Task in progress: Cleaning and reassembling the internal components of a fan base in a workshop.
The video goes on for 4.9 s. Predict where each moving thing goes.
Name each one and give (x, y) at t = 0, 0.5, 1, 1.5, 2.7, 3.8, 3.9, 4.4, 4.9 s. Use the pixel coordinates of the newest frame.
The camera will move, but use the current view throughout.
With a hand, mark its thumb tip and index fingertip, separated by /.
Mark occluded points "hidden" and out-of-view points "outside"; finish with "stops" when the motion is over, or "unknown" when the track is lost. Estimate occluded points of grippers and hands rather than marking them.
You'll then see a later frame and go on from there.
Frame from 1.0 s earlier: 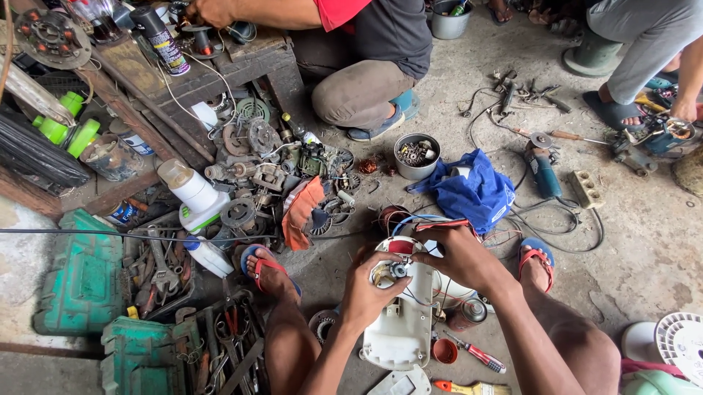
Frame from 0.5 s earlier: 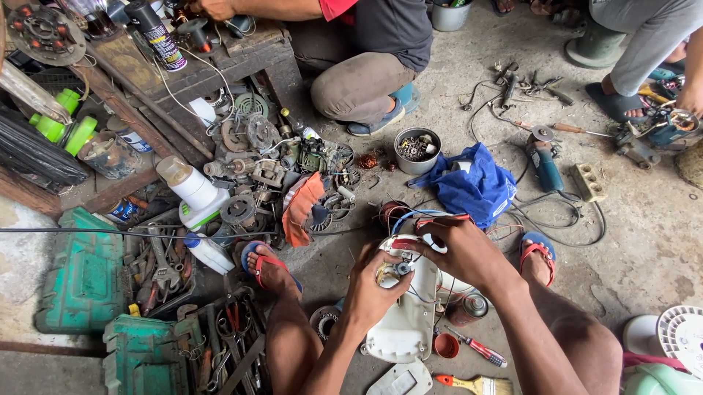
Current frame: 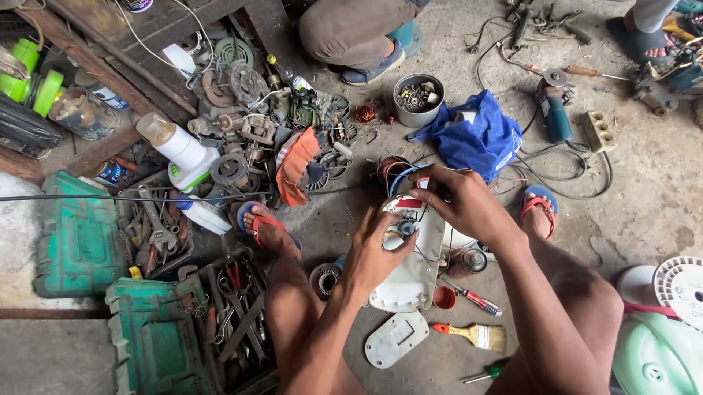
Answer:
white plastic fan base housing with switch and wires: (408, 252) (410, 255) (415, 261) (401, 253) (395, 251) (408, 280) (410, 282) (408, 278) (392, 253)
left hand: (415, 235)/(400, 223) (422, 238)/(401, 223) (424, 242)/(408, 225) (408, 233)/(393, 218) (400, 229)/(386, 218) (420, 261)/(411, 242) (421, 261)/(412, 243) (421, 258)/(412, 239) (393, 227)/(380, 213)
right hand: (417, 195)/(420, 185) (422, 188)/(429, 180) (425, 187)/(427, 178) (419, 209)/(419, 200) (410, 212)/(414, 208) (401, 209)/(402, 205) (400, 208)/(401, 205) (405, 209)/(410, 202) (405, 221)/(403, 209)

